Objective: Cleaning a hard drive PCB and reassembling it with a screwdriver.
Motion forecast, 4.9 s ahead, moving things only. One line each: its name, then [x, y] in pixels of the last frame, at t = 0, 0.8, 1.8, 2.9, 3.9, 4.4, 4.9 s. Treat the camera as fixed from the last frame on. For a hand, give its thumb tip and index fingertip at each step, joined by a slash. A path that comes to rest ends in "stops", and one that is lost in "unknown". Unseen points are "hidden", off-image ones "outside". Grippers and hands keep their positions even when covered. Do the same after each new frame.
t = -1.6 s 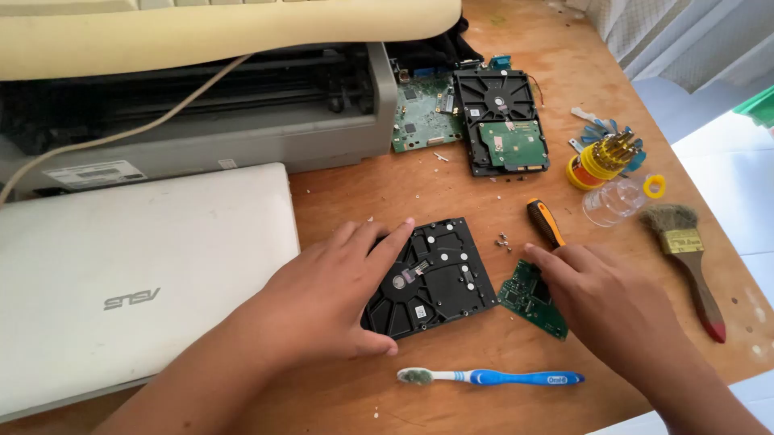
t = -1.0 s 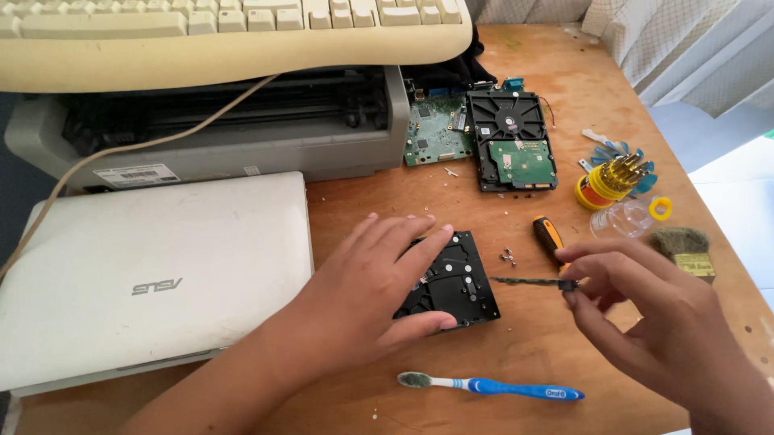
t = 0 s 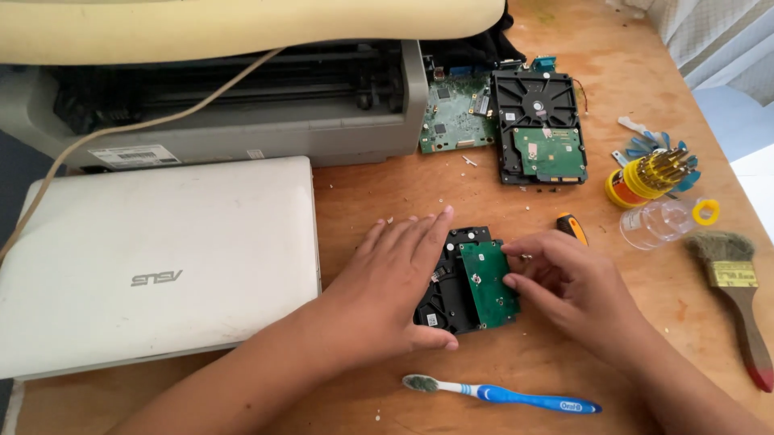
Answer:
green hard drive circuit board: [489, 284] [492, 283] [463, 272] [465, 269] [465, 278] [468, 281] [467, 285]
small silver screw: hidden hidden hidden [520, 219] [493, 239] [470, 237] [467, 239]
left hand: [455, 351]/[449, 211] [454, 358]/[444, 205] [440, 354]/[435, 212] [437, 349]/[454, 265] [431, 348]/[454, 271] [429, 348]/[455, 272] [433, 355]/[452, 278]
right hand: [509, 281]/[504, 253] [512, 329]/[489, 264] [487, 312]/[460, 267] [540, 233]/[525, 221] [501, 245]/[501, 249] [478, 242]/[482, 246] [474, 240]/[474, 247]

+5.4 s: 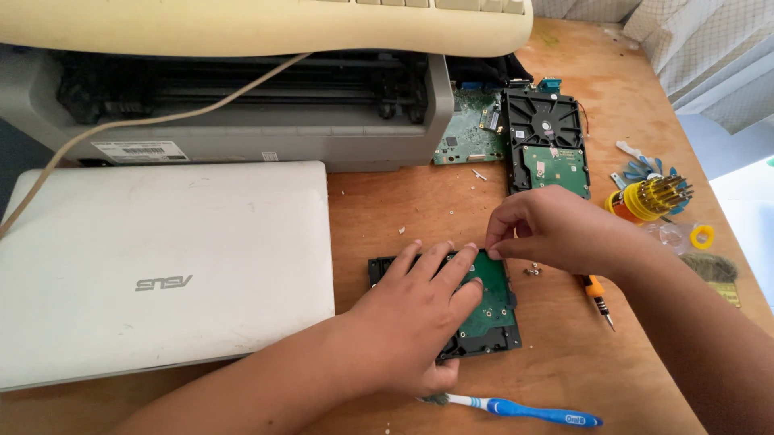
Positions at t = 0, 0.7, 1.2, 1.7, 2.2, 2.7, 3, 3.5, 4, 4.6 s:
orange and black screwdriver: [591, 285] [591, 285] [591, 285] [591, 285] [591, 285] [584, 212] [535, 196] [526, 200] [525, 205] [526, 209]
right hand: [496, 252]/[498, 257] [500, 250]/[496, 256] [497, 252]/[496, 255] [499, 250]/[496, 253] [571, 245]/[596, 225] [578, 203]/[593, 141] [533, 201]/[534, 153] [518, 216]/[523, 170] [518, 221]/[521, 176] [520, 224]/[521, 181]

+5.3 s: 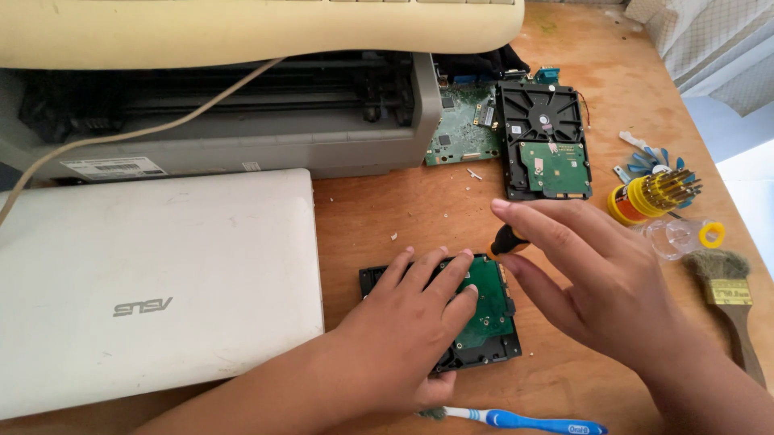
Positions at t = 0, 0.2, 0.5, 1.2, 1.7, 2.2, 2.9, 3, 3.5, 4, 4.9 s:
orange and black screwdriver: [505, 242] [515, 245] [515, 241] [522, 241] [524, 239] [542, 256] [567, 279] [561, 308] hidden hidden [622, 267]
small silver screw: [485, 260] hidden hidden hidden hidden [476, 240] [483, 261] [484, 265] [492, 288] [496, 268] hidden
left hand: [448, 374]/[468, 293] [449, 375]/[469, 294] [449, 376]/[470, 295] [451, 377]/[470, 294] [447, 377]/[469, 294] [446, 378]/[464, 297] [515, 345]/[503, 263] [489, 290]/[506, 305] [481, 285]/[485, 286] [475, 276]/[496, 276] [494, 359]/[466, 248]
right hand: [512, 256]/[499, 209] [494, 256]/[510, 222] [506, 248]/[498, 209] [520, 245]/[511, 208] [519, 250]/[511, 203] [484, 242]/[485, 240] [514, 274]/[507, 269] [508, 300]/[504, 291] [497, 297]/[503, 291] [503, 274]/[501, 272] [492, 252]/[506, 266]

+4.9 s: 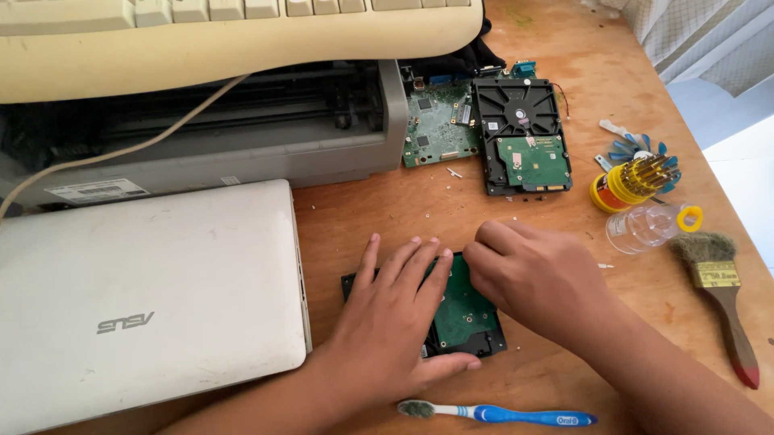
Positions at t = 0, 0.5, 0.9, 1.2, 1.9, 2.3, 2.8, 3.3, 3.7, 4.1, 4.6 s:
orange and black screwdriver: [601, 266] [597, 273] [595, 270] [573, 263] [515, 243] [514, 245] [512, 245] [511, 245] [510, 244] [506, 244] [502, 244]
left hand: [480, 364]/[447, 254] [480, 363]/[445, 256] [479, 364]/[456, 253] [476, 364]/[456, 265] stops
right hand: [474, 256]/[489, 269] [471, 257]/[486, 278] [465, 260]/[485, 271] [476, 263]/[479, 261] [520, 243]/[534, 214] [518, 248]/[533, 217] [516, 247]/[529, 218] [514, 246]/[527, 220] [512, 246]/[527, 219] [506, 249]/[516, 218] [497, 253]/[507, 218]

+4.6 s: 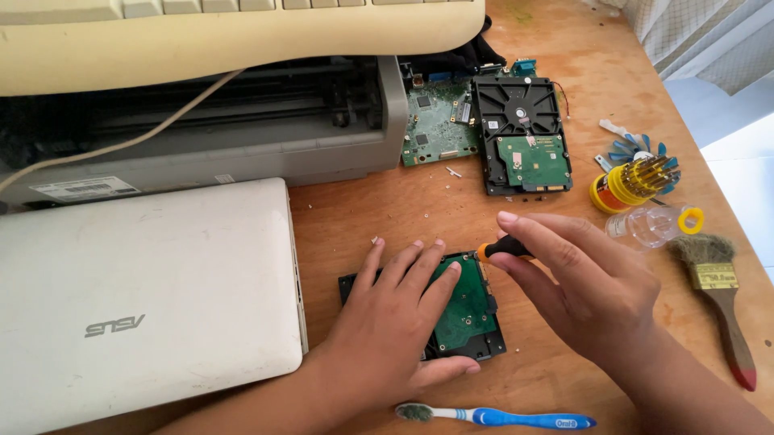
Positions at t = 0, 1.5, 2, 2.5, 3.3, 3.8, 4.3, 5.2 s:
green hard drive circuit board: [463, 304] [461, 302] [462, 305] [461, 304] [463, 306] [451, 280] [451, 280] [462, 295]
orange and black screwdriver: [502, 248] [546, 229] [492, 265] [503, 252] [523, 249] [512, 322] [523, 343] [519, 312]
small silver screw: [466, 257] [466, 257] [468, 244] [470, 233] [470, 271] [470, 300] [471, 305] hidden
left hand: [476, 367]/[455, 268] [476, 365]/[453, 266] [473, 368]/[452, 268] [475, 367]/[451, 268] [468, 381]/[453, 272] [466, 309]/[472, 300] [471, 314]/[468, 317] [468, 376]/[466, 281]
right hand: [496, 256]/[507, 221] [556, 231]/[543, 200] [469, 261]/[473, 259] [481, 244]/[474, 233] [496, 241]/[496, 241] [476, 303]/[476, 300] [484, 318]/[483, 307] [496, 311]/[496, 313]

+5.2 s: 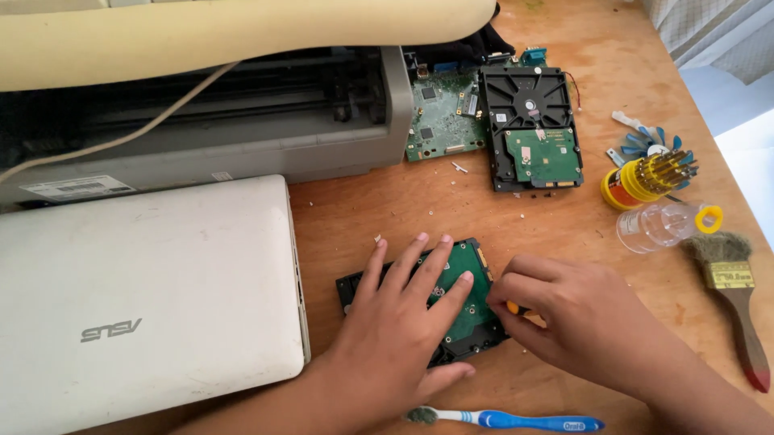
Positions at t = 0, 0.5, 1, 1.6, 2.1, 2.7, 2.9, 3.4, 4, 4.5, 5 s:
orange and black screwdriver: [522, 311] [530, 314] [542, 305] [526, 318] [531, 305] [633, 316] [626, 304] [560, 285] [535, 299] [534, 300] [524, 313]
left hand: [470, 374]/[469, 278] [468, 378]/[467, 290] [467, 389]/[478, 294] [457, 392]/[446, 322] [455, 409]/[453, 315] [468, 416]/[464, 323] [474, 415]/[466, 317] [476, 412]/[476, 319] stops
right hand: [500, 308]/[499, 311] [503, 311]/[503, 311] [508, 313]/[507, 313] [502, 319]/[504, 319] [503, 314]/[500, 312] [497, 322]/[512, 338] [497, 317]/[513, 330] [539, 295]/[511, 273] [538, 312]/[531, 273] [532, 314]/[527, 274] [523, 332]/[513, 284]

